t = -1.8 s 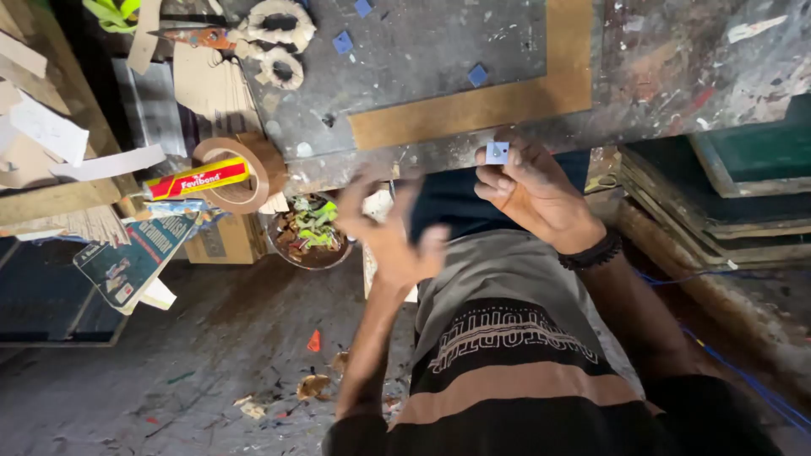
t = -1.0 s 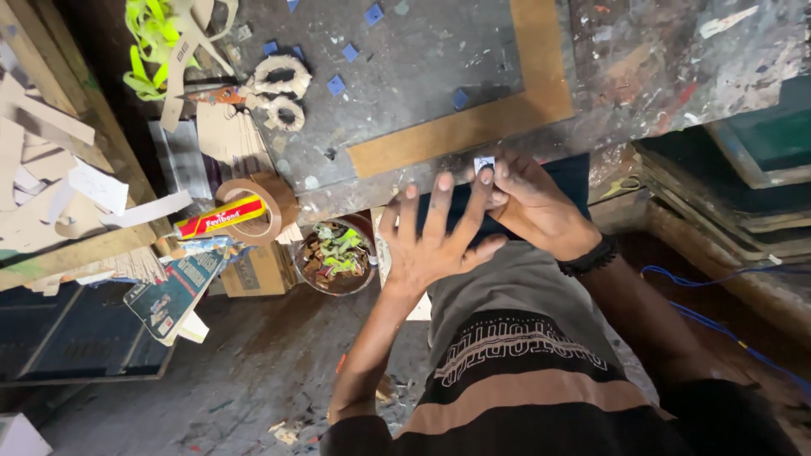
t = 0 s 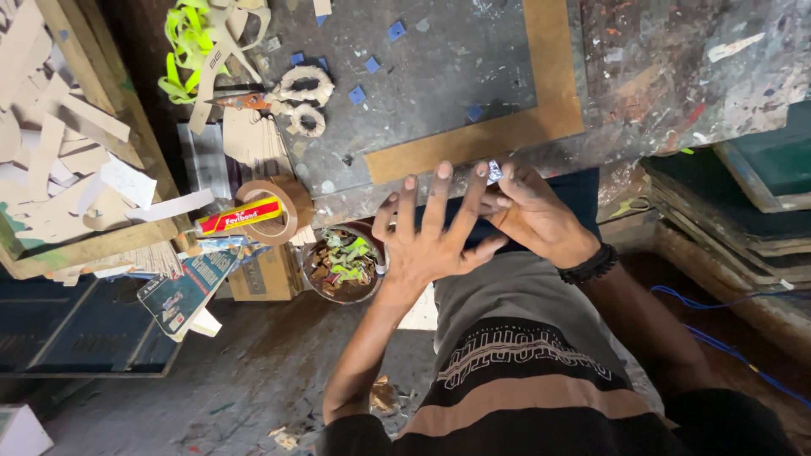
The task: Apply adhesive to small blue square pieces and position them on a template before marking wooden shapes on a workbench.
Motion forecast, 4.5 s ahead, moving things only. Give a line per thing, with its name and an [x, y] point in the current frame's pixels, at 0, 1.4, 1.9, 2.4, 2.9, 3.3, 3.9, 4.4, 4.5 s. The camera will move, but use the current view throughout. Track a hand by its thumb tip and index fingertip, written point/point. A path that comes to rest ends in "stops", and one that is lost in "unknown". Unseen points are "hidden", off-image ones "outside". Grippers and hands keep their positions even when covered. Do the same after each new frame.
small blue square piece: [494, 171] [480, 160] [428, 153] [488, 133] [367, 130] [363, 151] [373, 158] stops
left hand: [505, 232]/[482, 172] [477, 258]/[450, 209] [420, 185]/[353, 154] [391, 103]/[412, 113] [350, 158]/[332, 142] [369, 166]/[317, 135] [355, 189]/[293, 168] [300, 254]/[266, 253] [315, 247]/[280, 246]
right hand: [508, 179]/[500, 178] [496, 163]/[473, 176] [451, 196]/[429, 159] [500, 137]/[476, 134] [463, 156]/[446, 135] [578, 141]/[568, 134] [537, 152]/[527, 151] [524, 151]/[530, 142] [536, 149]/[551, 134]

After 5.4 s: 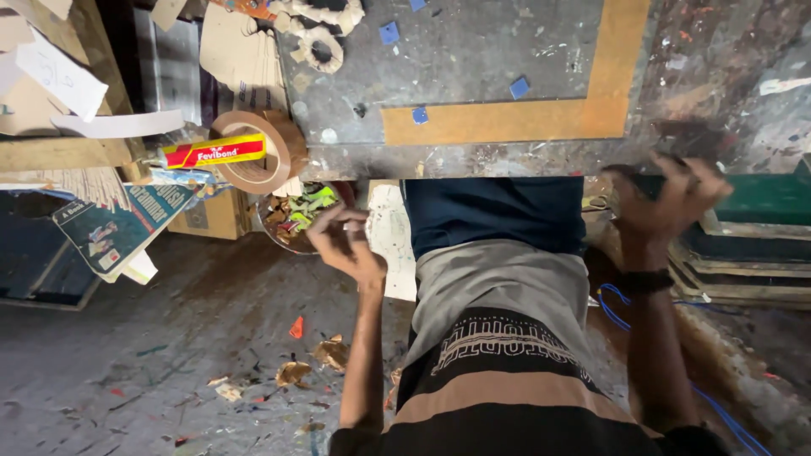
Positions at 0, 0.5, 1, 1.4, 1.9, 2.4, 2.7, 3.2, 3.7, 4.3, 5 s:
scissors with cloth-wrapped handles: [289, 18] [289, 18] [289, 18] [289, 18] [289, 18] [282, 31] [271, 28] [264, 28] [284, 38] stops
left hand: [353, 223]/[338, 208] [519, 141]/[511, 94] [441, 105]/[424, 77] [385, 64]/[346, 8] [399, 41]/outside [380, 31]/outside [360, 42]/outside [320, 35]/outside [345, 19]/outside outside [440, 7]/outside
right hand: [613, 172]/[656, 159] [653, 180]/[675, 174] [637, 180]/[646, 180] [649, 174]/[634, 178] [663, 179]/[641, 190] [618, 169]/[615, 162] [616, 162]/[633, 140] [607, 162]/[626, 143] [618, 156]/[625, 139] [617, 157]/[624, 142] [623, 160]/[620, 152]

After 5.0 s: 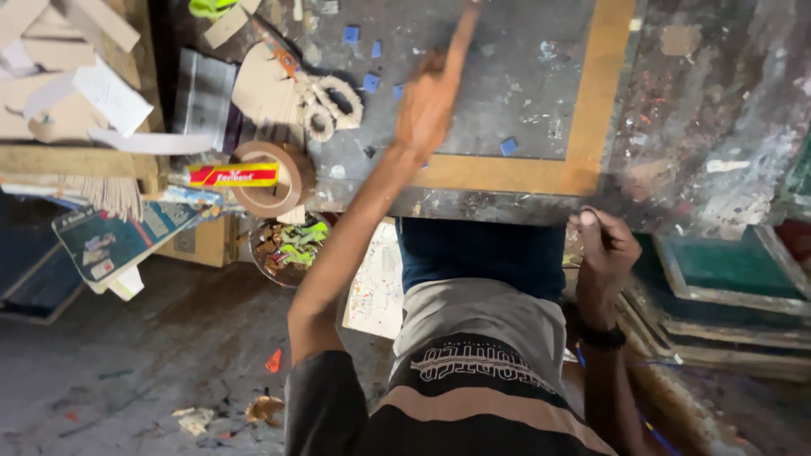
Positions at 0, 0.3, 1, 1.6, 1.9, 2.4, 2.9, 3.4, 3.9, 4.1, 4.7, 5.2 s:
small blue square piece: hidden hidden [461, 247] [486, 210] [492, 209] [489, 214] [492, 205] [486, 214] [478, 219] stops
red and yellow Fevibond glue tube: [234, 176] [234, 176] [234, 176] [234, 176] [234, 183] [222, 192] [322, 217] [393, 224] [399, 224] [401, 224] stops
left hand: [437, 79]/[465, 11] [463, 218]/[487, 161] [440, 258]/[451, 214] [241, 202]/[166, 215] [246, 181]/[185, 191] [229, 196]/[203, 191] [317, 225]/[307, 197] [420, 230]/[434, 201] [438, 216]/[445, 196] [438, 214]/[446, 195] [441, 216]/[450, 194] [437, 219]/[451, 191]
right hand: [589, 216]/[586, 210] [537, 208]/[529, 199] [480, 245]/[473, 241] [490, 216]/[478, 201] [496, 217]/[488, 201] [503, 221]/[494, 210] [507, 213]/[490, 191] [506, 217]/[489, 210] [499, 219]/[484, 215] [502, 219]/[487, 219] [497, 222]/[483, 213] [498, 217]/[484, 213]

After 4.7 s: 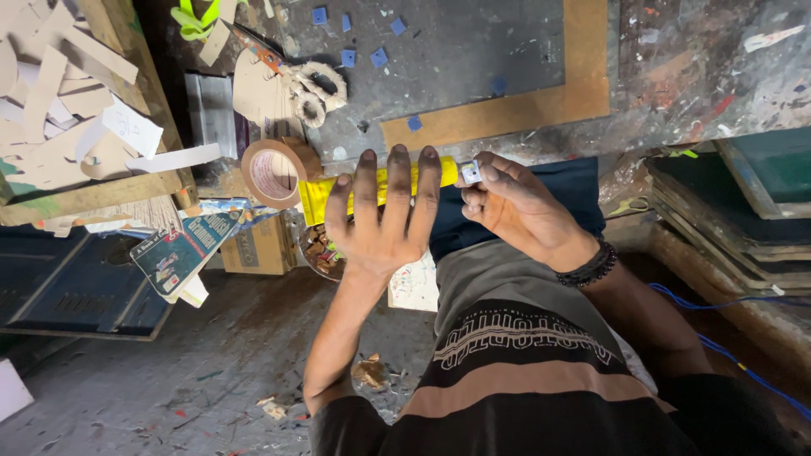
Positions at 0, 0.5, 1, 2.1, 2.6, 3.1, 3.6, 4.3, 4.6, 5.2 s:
small blue square piece: [471, 172] [470, 170] [502, 165] [480, 166] [479, 161] [481, 155] [480, 154] [491, 159] [496, 158] [501, 148]
red and yellow Fevibond glue tube: [380, 187] [377, 191] [302, 167] [247, 173] stops
left hand: [419, 172]/[423, 147] [414, 175]/[422, 143] [327, 174]/[320, 157] [230, 217]/[203, 226] [481, 236]/[456, 174] [499, 234]/[479, 172] [499, 233]/[478, 171] [499, 237]/[476, 169] [504, 235]/[482, 171] [527, 227]/[512, 165]
right hand: [491, 171]/[476, 165] [491, 166]/[476, 164] [512, 174]/[494, 172] [495, 168]/[490, 156] [498, 165]/[488, 164] [500, 164]/[487, 159] [499, 163]/[483, 159] [508, 162]/[489, 163] [508, 165]/[496, 166] [516, 162]/[508, 158]

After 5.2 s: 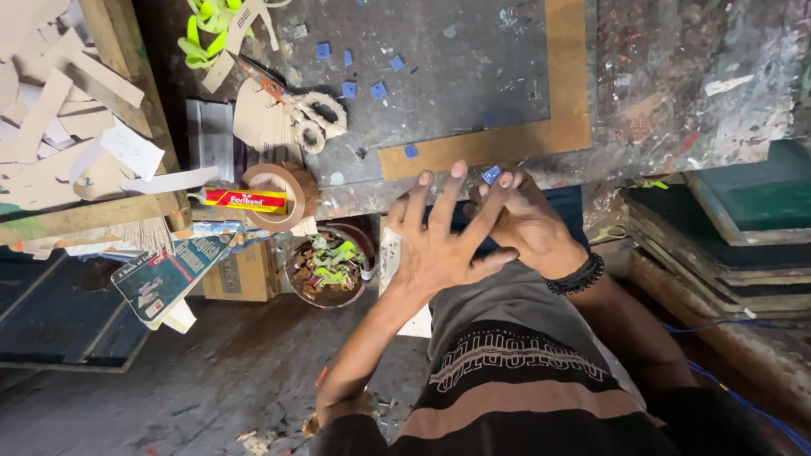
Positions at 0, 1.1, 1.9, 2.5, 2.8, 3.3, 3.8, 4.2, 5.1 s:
small blue square piece: [492, 175] [486, 172] [501, 165] [489, 168] [505, 167] [506, 175] [515, 158] [508, 160] [508, 151]
left hand: [520, 248]/[503, 189] [515, 250]/[493, 180] [519, 249]/[502, 186] [520, 247]/[496, 177] [519, 248]/[497, 181] [516, 247]/[496, 180] [518, 257]/[505, 195] [433, 242]/[425, 184] [404, 235]/[375, 220]
right hand: [506, 187]/[498, 183] [502, 183]/[497, 177] [512, 178]/[511, 176] [507, 180]/[499, 173] [519, 174]/[511, 167] [513, 179]/[507, 173] [513, 172]/[514, 175] [524, 165]/[512, 166] [516, 162]/[497, 143]

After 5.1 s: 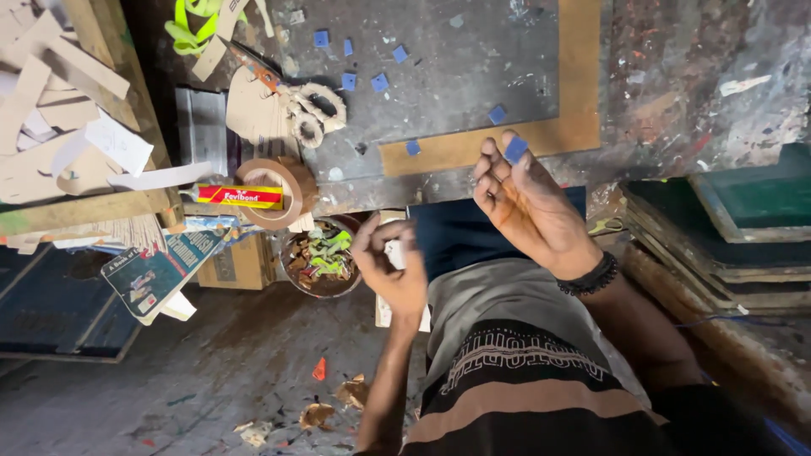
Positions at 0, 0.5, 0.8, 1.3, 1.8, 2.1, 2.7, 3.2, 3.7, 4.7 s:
small blue square piece: [516, 149] [503, 169] [500, 175] [501, 182] [523, 172] [532, 166] [548, 139] [563, 124] [558, 121] [564, 139]
left hand: [406, 234]/[377, 218] [482, 205]/[400, 217] [486, 207]/[408, 217] [477, 204]/[393, 210] [426, 212]/[399, 191] [374, 227]/[387, 223] [338, 216]/[359, 192] [344, 206]/[351, 202] [406, 209]/[407, 206] [462, 131]/[469, 169]
right hand: [524, 161]/[504, 140] [517, 176]/[491, 165] [513, 180]/[489, 167] [508, 188]/[492, 173] [527, 183]/[518, 163] [531, 182]/[537, 154] [557, 154]/[544, 135] [575, 137]/[547, 113] [567, 138]/[549, 110] [578, 153]/[549, 129]

